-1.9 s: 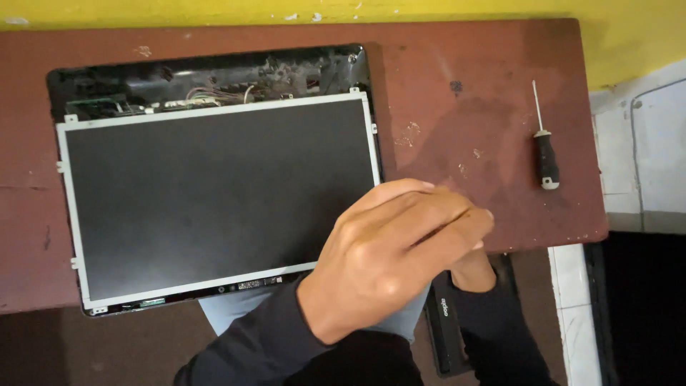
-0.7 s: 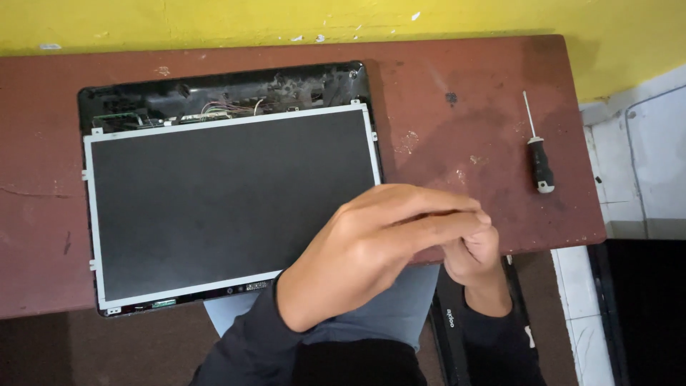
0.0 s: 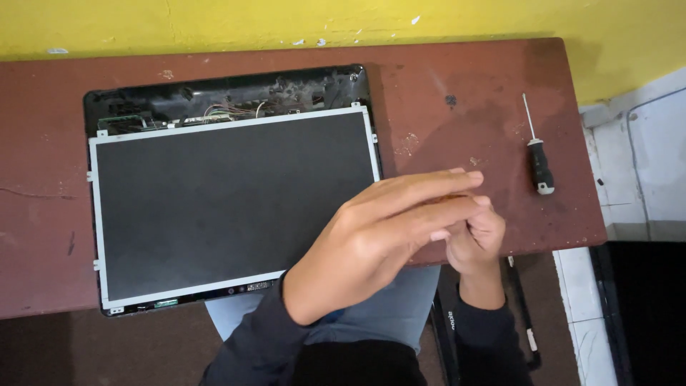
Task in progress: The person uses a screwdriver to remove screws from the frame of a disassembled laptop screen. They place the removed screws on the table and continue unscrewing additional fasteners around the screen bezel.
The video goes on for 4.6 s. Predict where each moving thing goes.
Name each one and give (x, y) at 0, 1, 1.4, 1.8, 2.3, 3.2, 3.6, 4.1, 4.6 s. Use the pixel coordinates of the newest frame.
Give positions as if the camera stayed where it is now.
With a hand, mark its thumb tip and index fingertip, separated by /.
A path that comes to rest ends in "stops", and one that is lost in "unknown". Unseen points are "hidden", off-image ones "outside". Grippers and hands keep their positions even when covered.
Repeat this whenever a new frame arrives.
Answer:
orange-handled screwdriver: (442, 200) (429, 223) (421, 220) (433, 226) (449, 232) (422, 228) (452, 244) (442, 246) hidden
left hand: (442, 219)/(474, 204) (448, 221)/(486, 230) (462, 251)/(463, 233) (455, 235)/(477, 235) (485, 247)/(480, 210) (462, 248)/(433, 219) (448, 243)/(466, 232) (462, 277)/(467, 228) (465, 260)/(467, 241)
right hand: (454, 219)/(440, 196) (437, 245)/(444, 206) (438, 233)/(454, 210) (451, 252)/(450, 198) (434, 227)/(468, 202) (429, 239)/(456, 213) (451, 243)/(461, 218) (437, 250)/(468, 236) (443, 236)/(464, 223)

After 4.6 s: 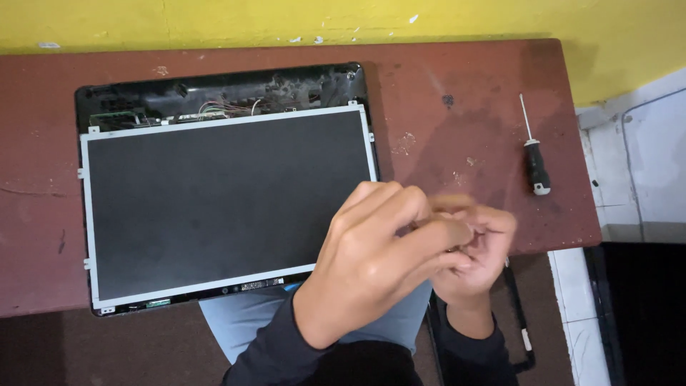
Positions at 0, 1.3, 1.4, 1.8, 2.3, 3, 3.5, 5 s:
orange-handled screwdriver: hidden hidden hidden (451, 231) hidden hidden (443, 240) (446, 249)
left hand: (464, 257)/(466, 237) (455, 240)/(493, 228) (458, 237)/(483, 239) (478, 239)/(451, 218) (457, 217)/(465, 236) (456, 234)/(491, 235) (483, 254)/(451, 231) (485, 269)/(493, 223)
right hand: (441, 234)/(463, 221) (448, 247)/(471, 216) (444, 249)/(464, 214) (467, 244)/(474, 212) (449, 233)/(463, 216) (442, 233)/(466, 217) (462, 255)/(474, 216) (425, 238)/(429, 221)

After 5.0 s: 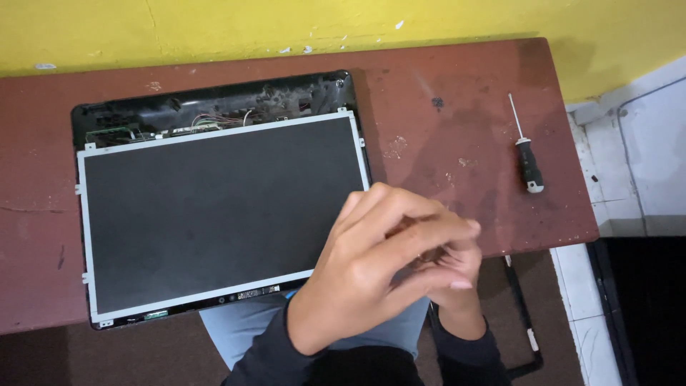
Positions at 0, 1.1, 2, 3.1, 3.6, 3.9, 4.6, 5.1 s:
orange-handled screwdriver: (431, 253) (437, 215) (442, 222) (515, 204) (530, 209) (527, 218) (524, 217) (520, 203)
tiny dark screw: hidden (379, 221) (381, 224) (359, 191) (414, 131) (431, 117) hidden hidden
left hand: (464, 273)/(471, 227) (355, 208)/(367, 197) (380, 224)/(377, 224) (355, 194)/(354, 194) (407, 137)/(409, 132) (423, 133)/(424, 120) (431, 103)/(429, 90) (350, 152)/(326, 120)
right hand: (412, 243)/(416, 226) (427, 227)/(478, 195) (428, 235)/(491, 207) (528, 209)/(563, 219) (544, 216)/(569, 230) (543, 229)/(573, 246) (539, 228)/(577, 244) (536, 208)/(562, 220)

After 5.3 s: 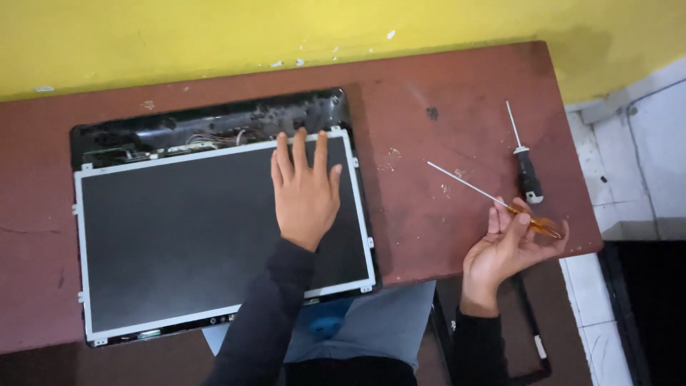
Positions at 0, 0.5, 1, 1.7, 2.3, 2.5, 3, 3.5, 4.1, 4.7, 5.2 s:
orange-handled screwdriver: (512, 209) (492, 198) (449, 159) (412, 163) (369, 180) (398, 173) (367, 162) (393, 177) (371, 163) (338, 166) (385, 147)
left hand: (338, 165)/(322, 133) (345, 189)/(337, 154) (365, 218)/(368, 180) (365, 215)/(358, 163) (363, 218)/(348, 161) stops
right hand: (526, 213)/(560, 222) (509, 201)/(541, 192) (443, 161)/(501, 119) (399, 166)/(461, 114) (420, 171)/(401, 173) (422, 195)/(406, 160) (395, 150)/(379, 147) (402, 160)/(407, 157) (389, 139)/(360, 143) (334, 177)/(343, 156) (405, 127)/(380, 140)

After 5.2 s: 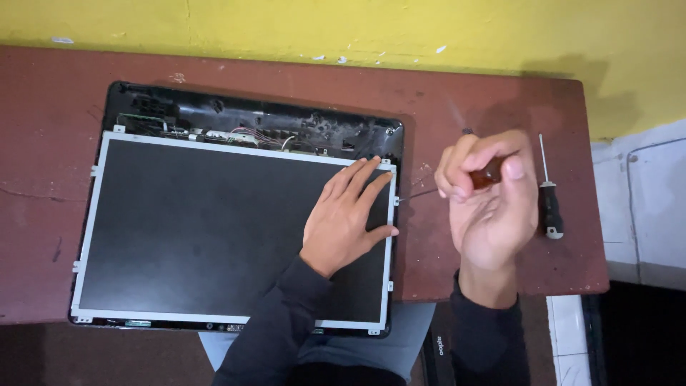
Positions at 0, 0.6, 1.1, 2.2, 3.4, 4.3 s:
orange-handled screwdriver: (478, 178) (469, 199) (471, 190) (476, 198) (476, 191) (483, 201)
left hand: (394, 230)/(388, 175) (401, 214)/(405, 183) (407, 198)/(410, 203) (360, 189)/(380, 177) stops
right hand: (508, 162)/(473, 170) (499, 187)/(478, 181) (498, 177)/(476, 173) (503, 210)/(485, 184) (517, 175)/(472, 149) (523, 184)/(501, 174)

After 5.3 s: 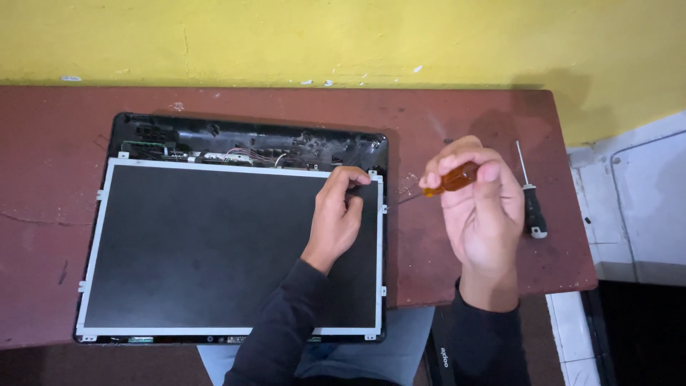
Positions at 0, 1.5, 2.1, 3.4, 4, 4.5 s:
orange-handled screwdriver: (444, 184) (446, 187) (447, 183) (454, 185) (455, 173) (456, 185)
left hand: (352, 195)/(368, 183) (383, 217)/(379, 209) (381, 220)/(381, 202) (366, 185)/(370, 187) (382, 215)/(382, 206) (383, 214)/(381, 209)
right hand: (493, 169)/(458, 164) (444, 168)/(481, 161) (441, 161)/(483, 159) (474, 176)/(467, 166) (489, 173)/(464, 148) (482, 191)/(470, 146)

